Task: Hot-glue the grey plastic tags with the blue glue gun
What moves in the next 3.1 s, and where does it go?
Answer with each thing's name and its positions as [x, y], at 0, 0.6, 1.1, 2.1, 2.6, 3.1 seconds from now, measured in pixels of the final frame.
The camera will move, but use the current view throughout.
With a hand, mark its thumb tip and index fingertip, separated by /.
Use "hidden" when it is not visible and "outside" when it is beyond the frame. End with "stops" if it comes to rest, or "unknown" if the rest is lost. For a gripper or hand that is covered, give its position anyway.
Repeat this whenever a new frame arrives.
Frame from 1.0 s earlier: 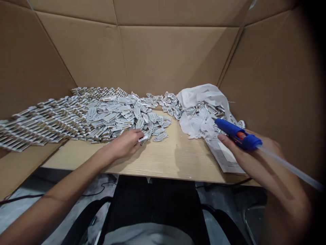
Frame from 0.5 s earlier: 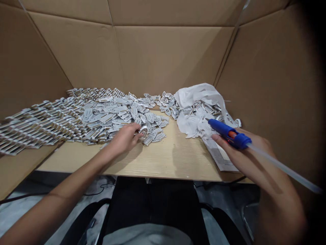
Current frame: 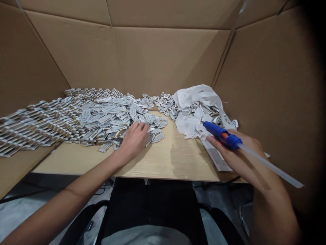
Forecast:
blue hot glue gun: [222, 135] [222, 136] [220, 137] [227, 137] [233, 136] [234, 135]
bunch of grey plastic tags: [150, 133] [149, 119] [147, 120] [139, 124] [136, 121] [135, 118]
left hand: [148, 133]/[147, 130] [167, 125]/[165, 121] [166, 124]/[165, 121] [158, 119]/[155, 117] [152, 116]/[151, 114] [153, 110]/[154, 110]
right hand: [209, 137]/[218, 145] [208, 137]/[217, 144] [206, 138]/[214, 144] [211, 138]/[221, 146] [216, 138]/[222, 141] [218, 135]/[225, 142]

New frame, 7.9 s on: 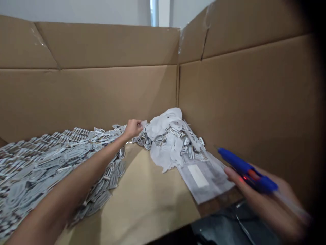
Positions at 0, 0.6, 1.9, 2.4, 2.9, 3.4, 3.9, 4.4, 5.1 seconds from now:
blue hot glue gun: [248, 171] [208, 156] [188, 143] [187, 144] [207, 123] [162, 154] [161, 164] [162, 174] [177, 167]
small white fabric scrap: [144, 125] hidden [141, 181] [140, 181] [142, 187] [143, 194] [144, 193] [140, 199] [140, 199]
left hand: [143, 127]/[143, 128] [137, 177]/[140, 174] [137, 179]/[141, 180] [136, 178]/[141, 178] [134, 176]/[139, 176] [144, 195]/[146, 185] [143, 189]/[145, 183] [141, 181]/[139, 184] [158, 187]/[160, 175]
right hand: [228, 173]/[229, 167] [205, 161]/[206, 157] [185, 150]/[189, 146] [186, 148]/[189, 143] [202, 136]/[205, 130] [153, 160]/[158, 161] [157, 174]/[158, 171] [154, 179]/[162, 187] [162, 175]/[170, 177]

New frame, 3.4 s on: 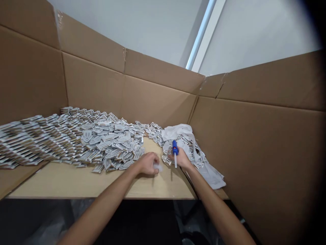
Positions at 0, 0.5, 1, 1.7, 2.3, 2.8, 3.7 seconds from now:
blue hot glue gun: [175, 148] [175, 151] [176, 157] [187, 155] [187, 153] [183, 153] [183, 154]
grey plastic tag: hidden hidden hidden [169, 158] [166, 153] [172, 156] [167, 151]
left hand: [156, 170]/[158, 165] [157, 166]/[158, 163] [159, 158]/[155, 161] [170, 165]/[171, 160] [170, 156]/[167, 159] [171, 164]/[176, 162] [172, 154]/[168, 153]
right hand: [167, 150]/[170, 152] [171, 157]/[172, 156] [170, 157]/[172, 167] [176, 157]/[181, 161] [177, 156]/[178, 160] [175, 158]/[177, 158] [176, 157]/[180, 161]

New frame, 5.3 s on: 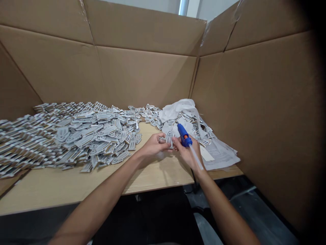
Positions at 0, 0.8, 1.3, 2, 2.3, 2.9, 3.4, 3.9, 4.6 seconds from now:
blue hot glue gun: [184, 135] [175, 140] [177, 141] [179, 141] [179, 141] [171, 143] [201, 130] [180, 143] [178, 143]
grey plastic tag: [169, 139] [161, 133] stops
left hand: [175, 144]/[172, 139] [168, 139]/[167, 137] [166, 140]/[167, 137] [166, 142]/[166, 139] [166, 142]/[166, 139] [170, 138]/[165, 135] [165, 132]/[159, 135] [164, 134]/[160, 137] [163, 136]/[161, 137]
right hand: [173, 138]/[177, 143] [170, 144]/[175, 149] [172, 146]/[175, 150] [174, 145]/[176, 149] [174, 145]/[178, 150] [175, 148]/[173, 150] [190, 131]/[195, 138] [174, 148]/[184, 152] [172, 148]/[182, 152]

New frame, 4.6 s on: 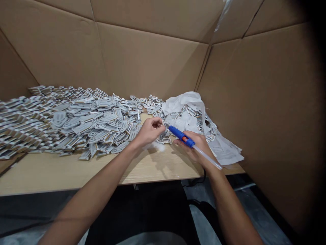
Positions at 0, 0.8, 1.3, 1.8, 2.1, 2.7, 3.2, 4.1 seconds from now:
blue hot glue gun: [181, 136] [181, 136] [181, 136] [179, 137] [176, 137] [200, 126] [196, 128] [179, 133]
grey plastic tag: [165, 125] [165, 124] [165, 124] [164, 125] [163, 125] [147, 114] [115, 99] hidden
left hand: [165, 128]/[163, 129] [164, 129]/[163, 130] [164, 130]/[162, 131] [165, 130]/[160, 130] [167, 128]/[161, 130] [154, 120]/[154, 125] [135, 110]/[134, 108] [165, 134]/[162, 136]
right hand: [174, 141]/[184, 146] [174, 141]/[182, 146] [175, 141]/[181, 146] [173, 141]/[181, 146] [172, 142]/[177, 145] [191, 129]/[198, 138] [188, 130]/[195, 137] [170, 140]/[172, 138]

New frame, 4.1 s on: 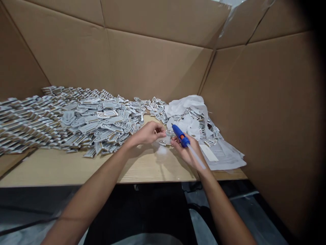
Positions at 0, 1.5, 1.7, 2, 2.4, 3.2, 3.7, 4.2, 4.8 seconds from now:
blue hot glue gun: [180, 135] [187, 133] [191, 132] [192, 132] [190, 132] [187, 133] [190, 133] [190, 133] [190, 136]
grey plastic tag: [165, 140] [166, 135] [166, 132] [164, 130] [171, 132] [171, 133] [172, 131] [167, 130] [169, 128]
left hand: [167, 135]/[164, 138] [168, 137]/[167, 136] [169, 135]/[168, 133] [171, 132]/[170, 131] [172, 136]/[173, 129] [176, 138]/[174, 132] [177, 136]/[176, 130] [176, 135]/[172, 134] [172, 135]/[175, 133]
right hand: [172, 141]/[174, 140] [181, 138]/[181, 137] [182, 135]/[182, 135] [183, 133]/[183, 136] [181, 135]/[182, 135] [179, 137]/[182, 137] [176, 136]/[182, 137] [179, 134]/[181, 137] [183, 138]/[191, 144]

